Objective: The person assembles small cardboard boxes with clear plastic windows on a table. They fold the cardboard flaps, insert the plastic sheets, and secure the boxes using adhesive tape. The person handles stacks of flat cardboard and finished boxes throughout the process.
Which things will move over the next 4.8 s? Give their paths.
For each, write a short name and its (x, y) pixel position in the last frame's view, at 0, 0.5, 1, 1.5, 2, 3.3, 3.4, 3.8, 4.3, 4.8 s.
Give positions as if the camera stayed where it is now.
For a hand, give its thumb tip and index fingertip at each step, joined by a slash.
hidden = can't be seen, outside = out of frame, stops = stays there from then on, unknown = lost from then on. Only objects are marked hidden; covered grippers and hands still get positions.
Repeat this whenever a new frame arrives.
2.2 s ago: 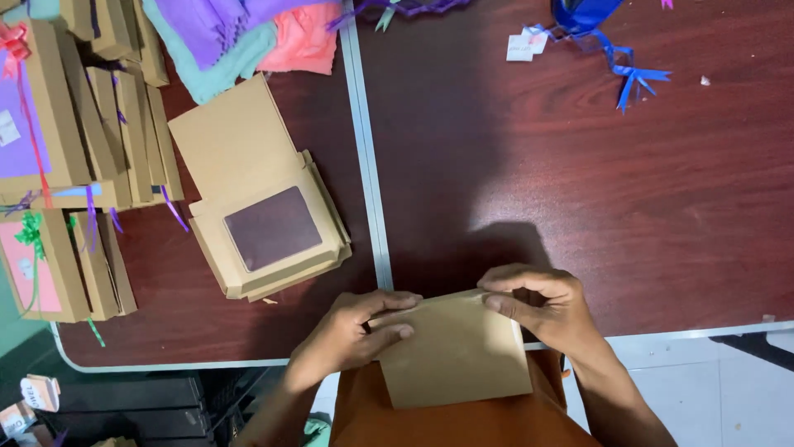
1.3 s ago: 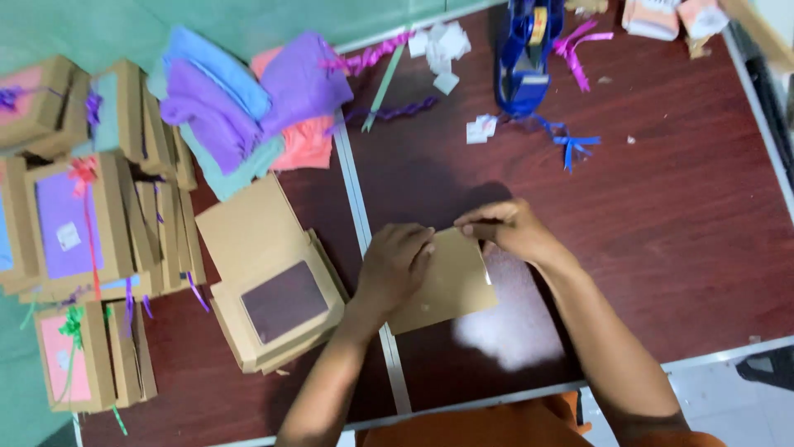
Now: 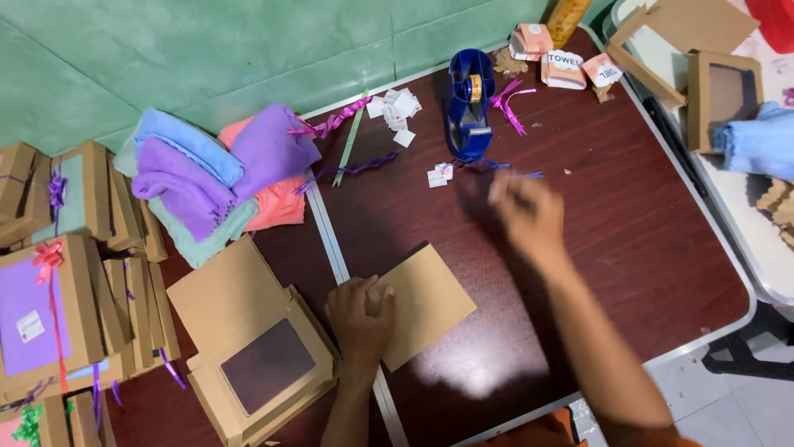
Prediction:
piece of clear tape: hidden hidden hidden (475, 167) (384, 264) (389, 267) (391, 266) (396, 264) (416, 239) (381, 276)
left hand: (388, 292)/(378, 280) (386, 289)/(373, 281) (382, 288)/(369, 283) (389, 287)/(375, 280) (380, 273)/(373, 258) (395, 291)/(361, 258) (391, 288)/(370, 260) (385, 289)/(385, 262) (377, 278)/(366, 265) (401, 282)/(382, 268)
right hand: (495, 189)/(493, 189) (477, 117)/(495, 121) (490, 131)/(492, 137) (480, 162)/(479, 166) (427, 220)/(397, 248) (394, 256)/(389, 257) (400, 257)/(395, 255) (405, 257)/(401, 260) (419, 235)/(417, 235) (387, 262)/(390, 263)

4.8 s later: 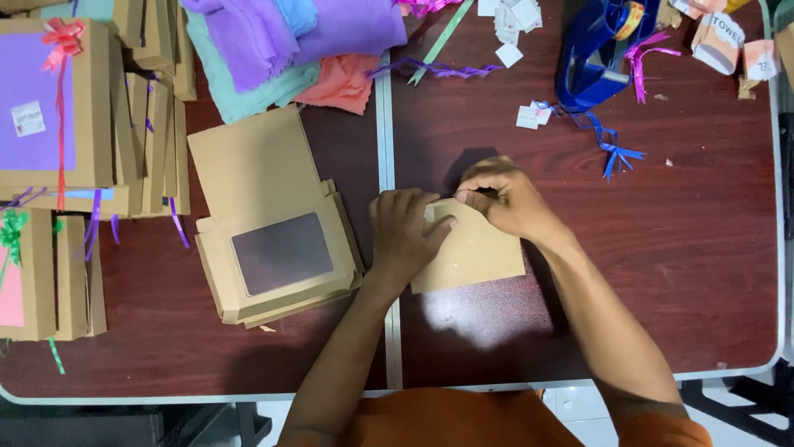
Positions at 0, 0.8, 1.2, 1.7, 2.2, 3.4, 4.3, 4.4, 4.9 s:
left hand: (452, 219)/(436, 197) (452, 218)/(435, 198) (453, 218)/(435, 198) (453, 216)/(435, 198) (453, 217)/(435, 199) (435, 206)/(434, 200) stops
right hand: (455, 193)/(457, 195) (455, 194)/(452, 190) (454, 200)/(452, 189) (458, 204)/(455, 193) (453, 203)/(450, 192) (457, 203)/(447, 191) (455, 204)/(449, 194) (457, 203)/(451, 192) (515, 196)/(506, 172)

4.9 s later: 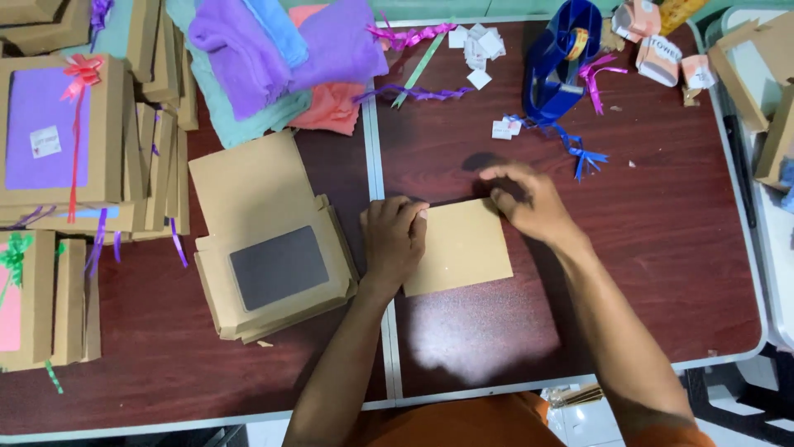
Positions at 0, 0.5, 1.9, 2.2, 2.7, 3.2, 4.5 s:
small closed brown cardboard box: (452, 246) (455, 240) (467, 240) (467, 240) (466, 238) (468, 237) (492, 239)
piece of clear tape: hidden hidden hidden hidden hidden (568, 96) (514, 199)
left hand: (418, 211)/(422, 208) (419, 239)/(399, 214) (450, 226)/(421, 192) (449, 226)/(420, 192) (448, 223)/(420, 192) (448, 223)/(420, 193) (508, 207)/(514, 184)
right hand: (494, 195)/(483, 174) (510, 256)/(505, 235) (576, 91)/(590, 86) (575, 85)/(588, 89) (571, 95)/(584, 100) (564, 100)/(572, 103) (586, 174)/(511, 198)

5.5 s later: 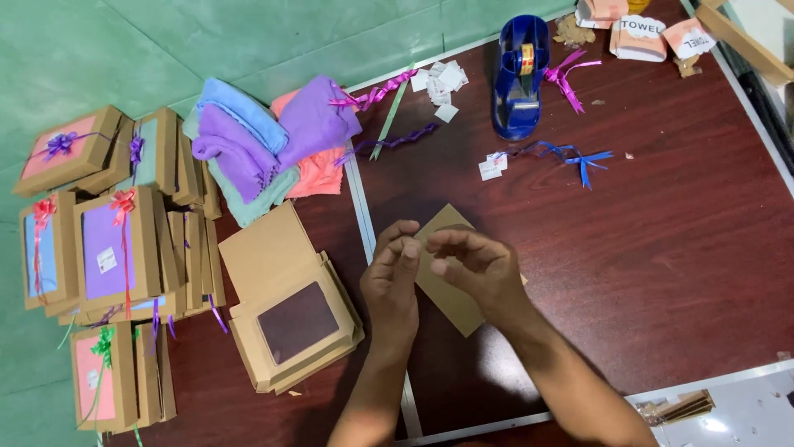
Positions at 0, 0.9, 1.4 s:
piece of clear tape: (426, 252) (424, 227) (417, 229)
left hand: (409, 247)/(421, 260) (445, 260)/(404, 228) (443, 260)/(409, 238)
right hand: (429, 269)/(432, 242) (429, 222)/(423, 226) (437, 219)/(425, 229)

